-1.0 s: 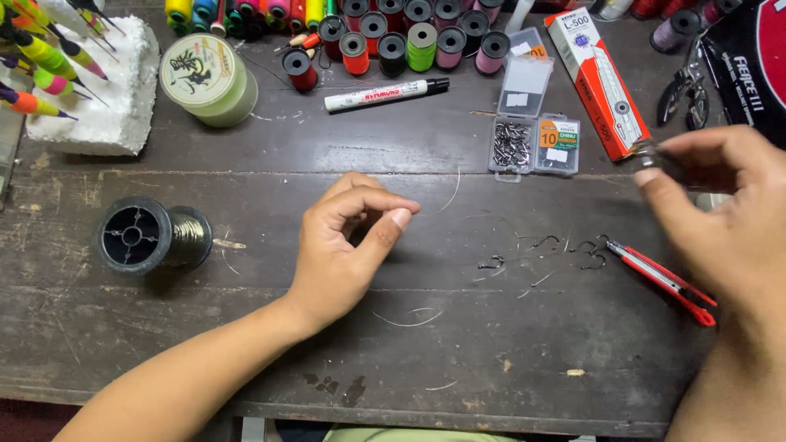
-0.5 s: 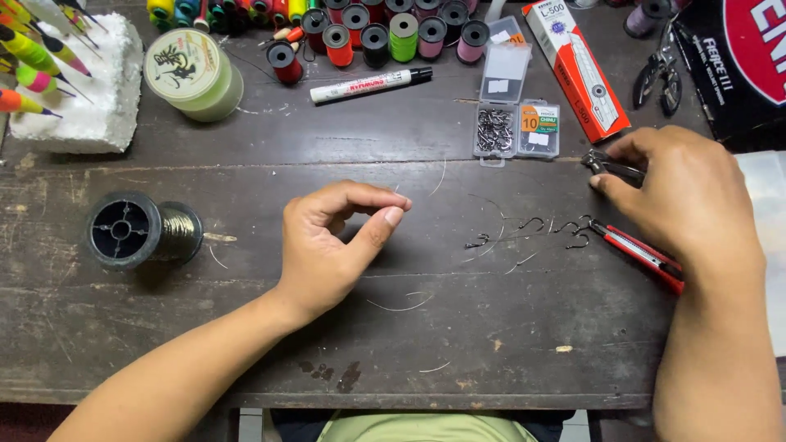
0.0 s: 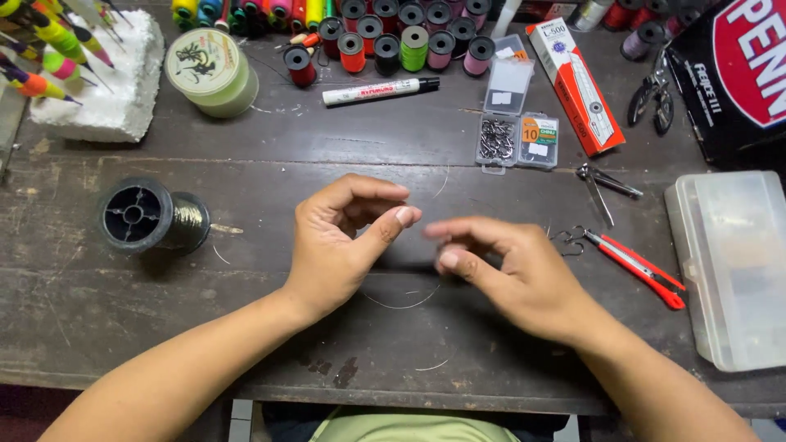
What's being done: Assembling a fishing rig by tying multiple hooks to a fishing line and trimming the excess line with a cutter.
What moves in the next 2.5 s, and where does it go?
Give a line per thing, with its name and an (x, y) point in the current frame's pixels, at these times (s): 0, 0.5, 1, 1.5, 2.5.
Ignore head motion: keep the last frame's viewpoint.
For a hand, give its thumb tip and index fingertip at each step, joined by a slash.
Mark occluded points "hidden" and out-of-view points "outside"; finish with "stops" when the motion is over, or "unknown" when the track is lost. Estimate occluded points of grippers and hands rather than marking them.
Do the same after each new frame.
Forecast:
thin clear fishing line: (420, 221) (424, 235) (420, 248) (423, 235) (433, 216)
left hand: (411, 213)/(405, 202) (411, 237)/(387, 222) (406, 248)/(374, 222) (407, 246)/(390, 219) (398, 229)/(398, 233)
right hand: (447, 257)/(429, 234) (448, 254)/(433, 232) (427, 218)/(401, 177) (433, 215)/(428, 220) (462, 192)/(464, 197)

